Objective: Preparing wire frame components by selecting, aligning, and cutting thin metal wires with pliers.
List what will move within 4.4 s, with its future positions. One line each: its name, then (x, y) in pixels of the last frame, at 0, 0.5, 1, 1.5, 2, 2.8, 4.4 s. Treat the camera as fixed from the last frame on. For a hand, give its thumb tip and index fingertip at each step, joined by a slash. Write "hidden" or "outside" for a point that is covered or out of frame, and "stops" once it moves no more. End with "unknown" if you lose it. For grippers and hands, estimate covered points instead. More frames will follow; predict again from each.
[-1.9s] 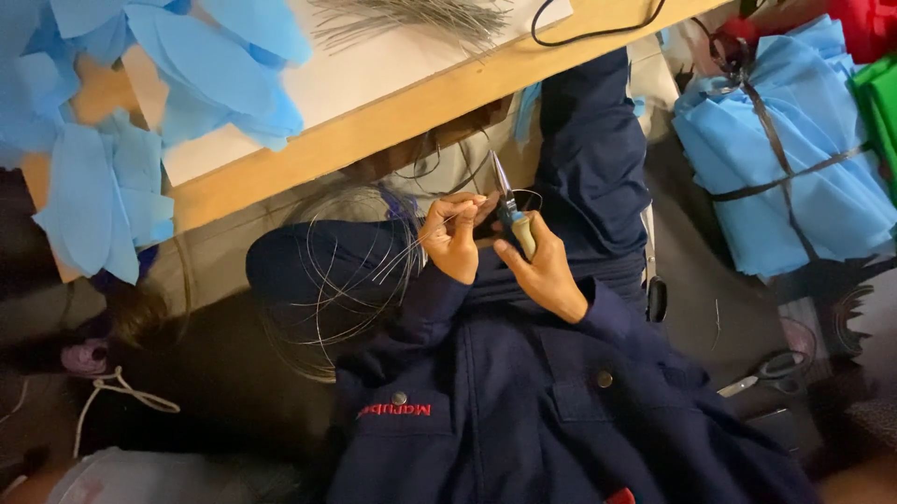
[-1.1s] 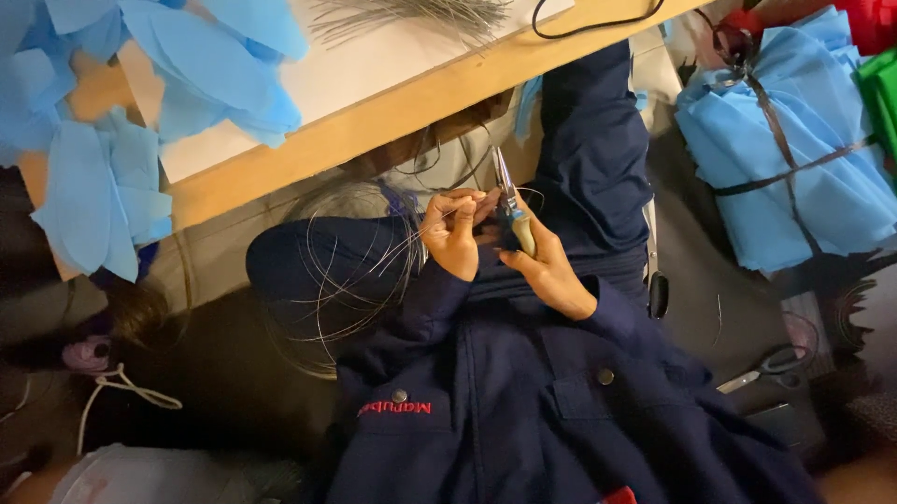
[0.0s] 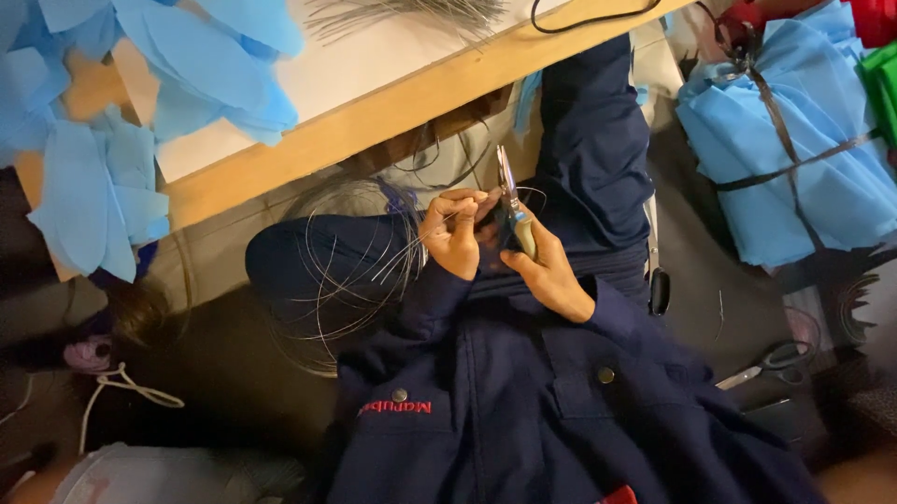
needle-nose pliers with blue and cream handles: (514, 209) (514, 211) (519, 212) (520, 211) (523, 214) (516, 251) (571, 213)
small bunch of cut wire pieces: hidden hidden hidden hidden hidden (510, 192) (530, 206)
left hand: (478, 198)/(476, 207) (473, 200)/(473, 207) (482, 200)/(482, 209) (492, 194)/(496, 201) (481, 188)/(484, 199) (506, 176)/(509, 187) (569, 240)/(565, 245)
right hand: (502, 259)/(507, 206) (497, 262)/(502, 205) (496, 241)/(499, 238) (503, 229)/(511, 245) (504, 244)/(510, 253) (505, 279)/(502, 273) (525, 204)/(521, 189)

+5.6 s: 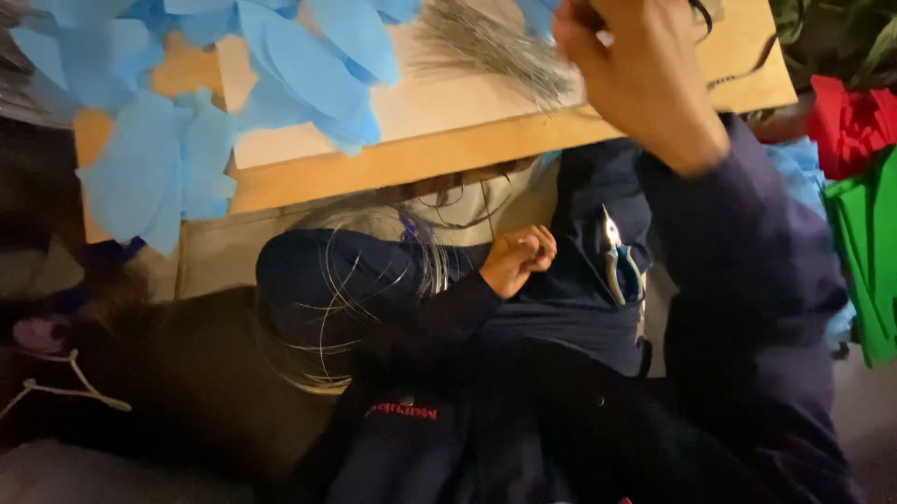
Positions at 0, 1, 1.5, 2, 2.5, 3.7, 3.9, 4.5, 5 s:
coil of thin silver wire: (362, 294) (369, 294) (365, 297) (371, 295) (371, 296) (374, 301) (408, 295) (406, 304) (394, 302)
left hand: (542, 243)/(549, 255) (579, 221)/(569, 242) (568, 219)/(559, 244) (573, 218)/(567, 240) (568, 205)/(563, 233) (526, 287)/(530, 286) (600, 281)/(606, 282) (634, 229)/(638, 236) (619, 205)/(624, 205)
right hand: (563, 24)/(572, 34) (603, 219)/(602, 224) (616, 204)/(604, 201) (602, 206)/(600, 214) (597, 204)/(599, 196) (779, 157)/(790, 163) (778, 174)/(787, 175) (731, 186)/(724, 188) (679, 187)/(655, 176)

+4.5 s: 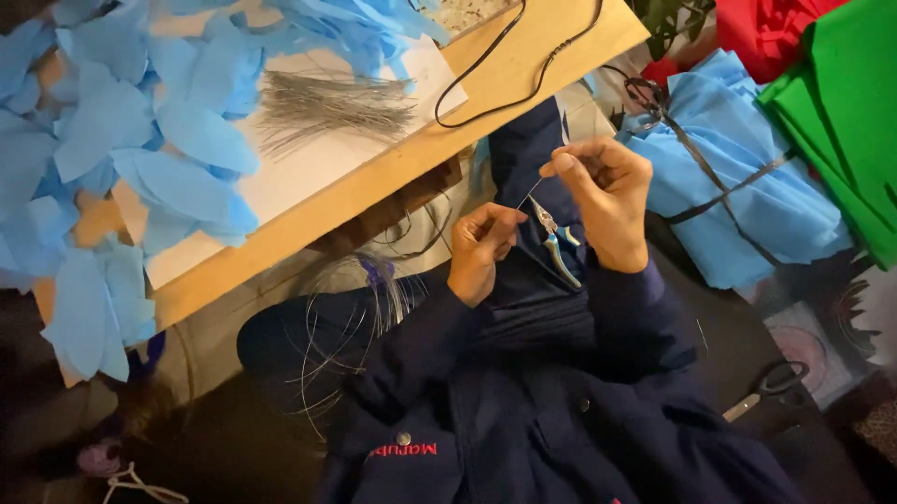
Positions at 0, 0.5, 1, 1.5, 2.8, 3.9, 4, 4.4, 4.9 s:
coil of thin silver wire: (353, 343) (332, 346) (316, 349) (308, 352) (302, 357) (328, 345) stops
left hand: (512, 215)/(522, 218) (478, 201)/(483, 199) (446, 185)/(450, 184) (441, 195)/(442, 198) (417, 192)/(421, 196) (371, 189)/(380, 194) (376, 190)/(382, 196) (424, 226)/(422, 231) (364, 236)/(369, 242)
right hand: (557, 152)/(555, 156) (508, 171)/(486, 167) (472, 202)/(471, 196) (445, 206)/(447, 201) (425, 219)/(429, 213) (430, 268)/(430, 260) (432, 270)/(432, 262) (440, 261)/(439, 254) (438, 290)/(433, 264)

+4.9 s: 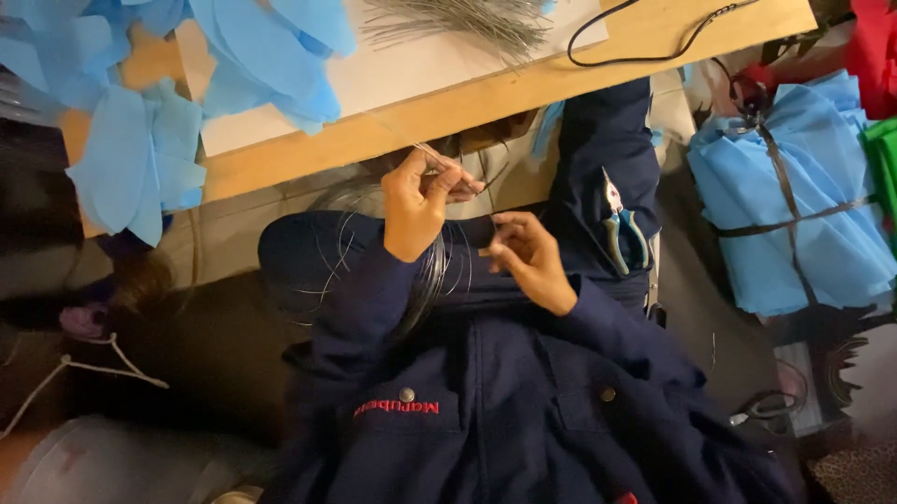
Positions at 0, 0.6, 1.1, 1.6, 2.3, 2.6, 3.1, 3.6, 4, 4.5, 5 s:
needle-nose pliers with blue and cream handles: (619, 217) (619, 217) (620, 218) (628, 241) (542, 270) (545, 267) (536, 269) (522, 239) (518, 238) (521, 241) (529, 241)
left hand: (454, 164)/(455, 174) (479, 174)/(487, 179) (471, 203)/(474, 203) (460, 215)/(464, 216) (448, 214)/(452, 215) (450, 214)/(454, 216) (451, 216)/(455, 217) (454, 218)/(456, 221) (455, 221)/(457, 224) (463, 223)/(466, 227) (471, 223)/(475, 226)
right hand: (494, 245)/(497, 218) (595, 203)/(583, 194) (591, 253)/(624, 241) (608, 266)/(628, 261) (537, 306)/(529, 294) (535, 303)/(528, 285) (528, 308)/(518, 289) (518, 285)/(512, 262) (513, 279)/(507, 260) (499, 268)/(515, 267) (488, 262)/(497, 260)

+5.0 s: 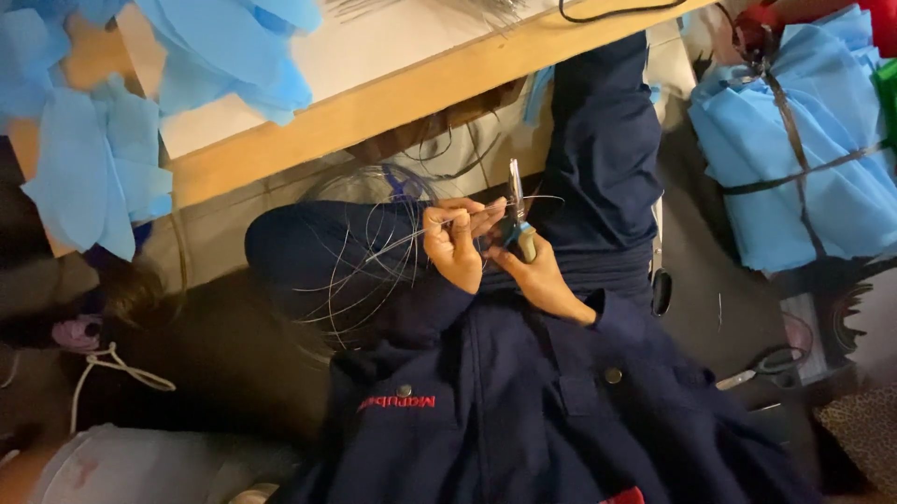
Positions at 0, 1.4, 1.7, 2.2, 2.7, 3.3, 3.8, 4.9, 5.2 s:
needle-nose pliers with blue and cream handles: (520, 223) (565, 246) (573, 278) (578, 285) (670, 199) (616, 213) stops
small bunch of cut wire pieces: hidden (443, 238) (518, 198) (584, 216) (569, 177) (566, 185) (548, 164) hidden hidden
left hand: (456, 209)/(461, 212) (476, 226)/(471, 225) (542, 206)/(549, 206) (557, 235)/(582, 209) (568, 174)/(572, 176) (588, 195)/(589, 199) (571, 198)/(571, 206) (521, 228)/(526, 234) (541, 178)/(536, 187)
right hand: (479, 247)/(488, 245) (544, 260)/(542, 253) (552, 298)/(548, 290) (566, 309)/(558, 286) (646, 219)/(661, 216) (645, 200)/(640, 195) (546, 169)/(535, 158) outside (640, 80)/(638, 68)

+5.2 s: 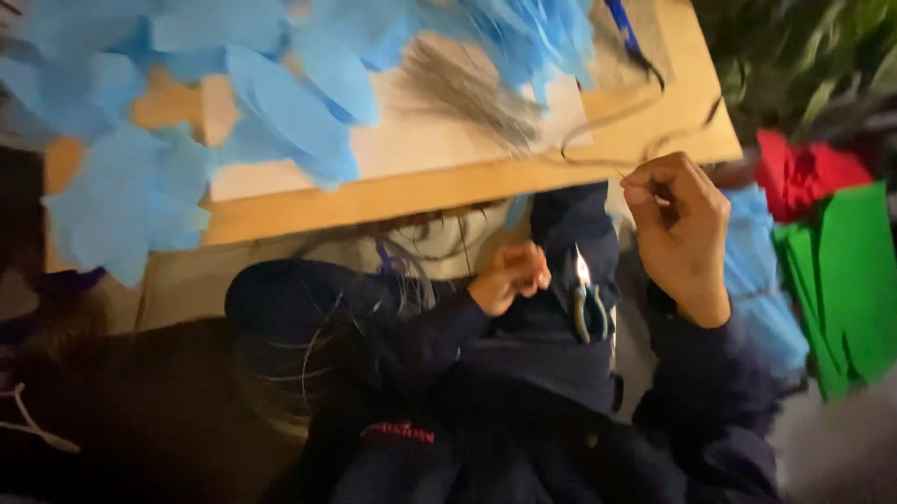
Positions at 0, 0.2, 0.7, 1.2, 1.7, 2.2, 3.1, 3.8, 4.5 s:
coil of thin silver wire: (336, 336) (336, 336) (336, 336) (357, 342) (351, 347) stops
left hand: (537, 262)/(530, 270) (573, 251)/(551, 269) (602, 265)/(582, 288) (584, 261)/(568, 282) (574, 264)/(560, 282) (545, 249)/(547, 251) (552, 262)/(555, 269) (561, 276)/(567, 278) (553, 285)/(562, 281)
right hand: (632, 195)/(632, 187) (641, 236)/(638, 233) (625, 251)/(625, 258) (612, 240)/(606, 258) (605, 240)/(600, 259) (601, 254)/(599, 230) (570, 258)/(573, 253) (578, 257)/(581, 251) (577, 255)/(579, 249)

